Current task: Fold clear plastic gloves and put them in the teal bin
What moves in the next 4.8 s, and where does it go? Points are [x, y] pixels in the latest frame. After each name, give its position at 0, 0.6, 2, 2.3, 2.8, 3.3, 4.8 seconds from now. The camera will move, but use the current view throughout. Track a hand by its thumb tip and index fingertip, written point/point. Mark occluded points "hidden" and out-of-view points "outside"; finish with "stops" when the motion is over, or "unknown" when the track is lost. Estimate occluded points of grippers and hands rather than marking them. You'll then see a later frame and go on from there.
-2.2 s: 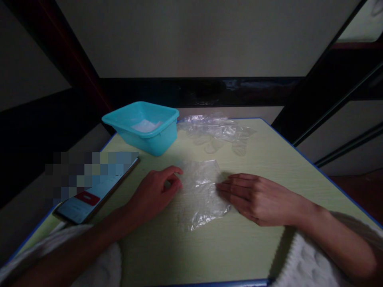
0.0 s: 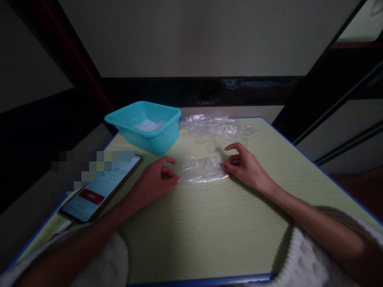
left hand: [180, 177]/[177, 167] [178, 179]/[178, 167] [209, 201]/[206, 173] [208, 201]/[201, 172] [200, 192]/[202, 174] [197, 195]/[203, 196] [204, 220]/[213, 189]
right hand: [221, 164]/[225, 153] [212, 180]/[211, 159] [209, 193]/[206, 164] [209, 194]/[206, 164] [218, 172]/[211, 157] [229, 166]/[217, 157] [241, 180]/[226, 180]

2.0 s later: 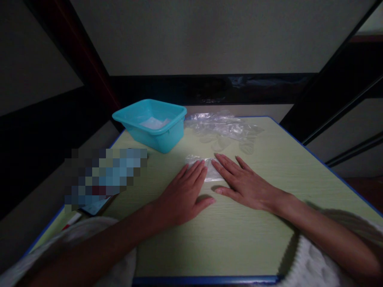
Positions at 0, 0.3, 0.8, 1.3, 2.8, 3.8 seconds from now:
left hand: [214, 200]/[211, 172] [212, 200]/[205, 171] [204, 191]/[207, 173] [202, 193]/[208, 194] [209, 218]/[218, 188] [208, 218]/[217, 186]
right hand: [214, 192]/[211, 163] [214, 192]/[211, 162] [223, 171]/[216, 156] [234, 165]/[223, 156] [247, 179]/[231, 180] [251, 186]/[233, 192]

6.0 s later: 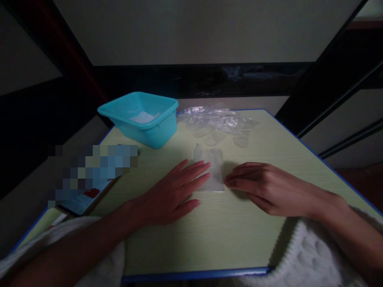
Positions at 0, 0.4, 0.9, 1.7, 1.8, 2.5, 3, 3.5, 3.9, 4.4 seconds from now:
left hand: [200, 202]/[212, 179] [210, 232]/[220, 190] [207, 229]/[212, 202] [210, 234]/[221, 190] [208, 234]/[220, 190] [209, 233]/[223, 190] [202, 206]/[212, 176] [189, 187]/[202, 172] [189, 187]/[201, 172] [191, 190]/[203, 172]

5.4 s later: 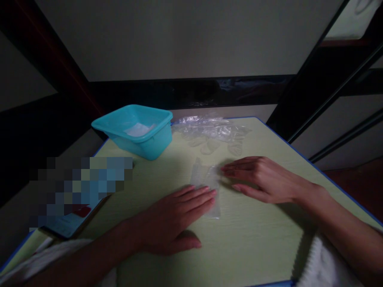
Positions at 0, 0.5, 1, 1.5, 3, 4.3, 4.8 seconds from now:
left hand: [206, 249]/[218, 204] [208, 259]/[221, 209] [207, 260]/[221, 209] [208, 261]/[222, 211] [207, 259]/[222, 209] [194, 213]/[206, 197] [194, 211]/[194, 215]
right hand: [231, 188]/[221, 181] [230, 185]/[219, 177] [228, 182]/[217, 175] [227, 180]/[217, 174] [215, 210]/[200, 178] [214, 215]/[221, 218] [218, 212]/[224, 219]

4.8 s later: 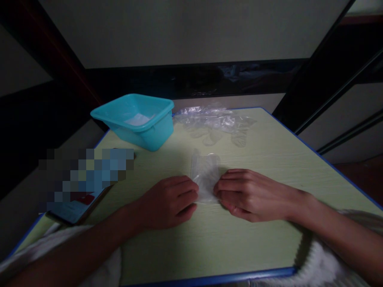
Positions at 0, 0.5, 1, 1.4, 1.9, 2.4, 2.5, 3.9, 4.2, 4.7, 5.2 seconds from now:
left hand: [196, 201]/[196, 205] [195, 198]/[195, 205] [194, 196]/[196, 202] [196, 203]/[198, 195] [192, 193]/[198, 190] [190, 189]/[199, 192] [190, 188]/[197, 192] [195, 188]/[194, 164] [194, 187]/[195, 165] [194, 184]/[193, 165] [193, 182]/[193, 165]
right hand: [220, 201]/[227, 208] [215, 212]/[220, 206] [213, 196]/[215, 197] [214, 196]/[213, 194] [215, 195]/[216, 197] [214, 195]/[216, 198] [213, 195]/[217, 198] [217, 175]/[218, 160] [217, 174]/[219, 159] [219, 173]/[220, 159] [221, 173]/[217, 162]

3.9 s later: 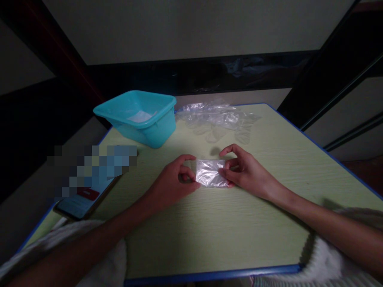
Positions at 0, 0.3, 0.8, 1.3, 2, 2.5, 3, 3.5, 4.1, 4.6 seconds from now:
left hand: [199, 184]/[197, 161] [198, 184]/[198, 162] [197, 181]/[197, 162] [197, 179]/[196, 162] [210, 205]/[210, 170] unknown
right hand: [220, 172]/[222, 157] [220, 171]/[222, 156] [223, 170]/[223, 156] [225, 170]/[221, 159] [208, 218]/[207, 167] [210, 217]/[208, 168] [215, 205]/[211, 168] [219, 186]/[220, 190] [220, 184]/[219, 188] [214, 190]/[210, 183]

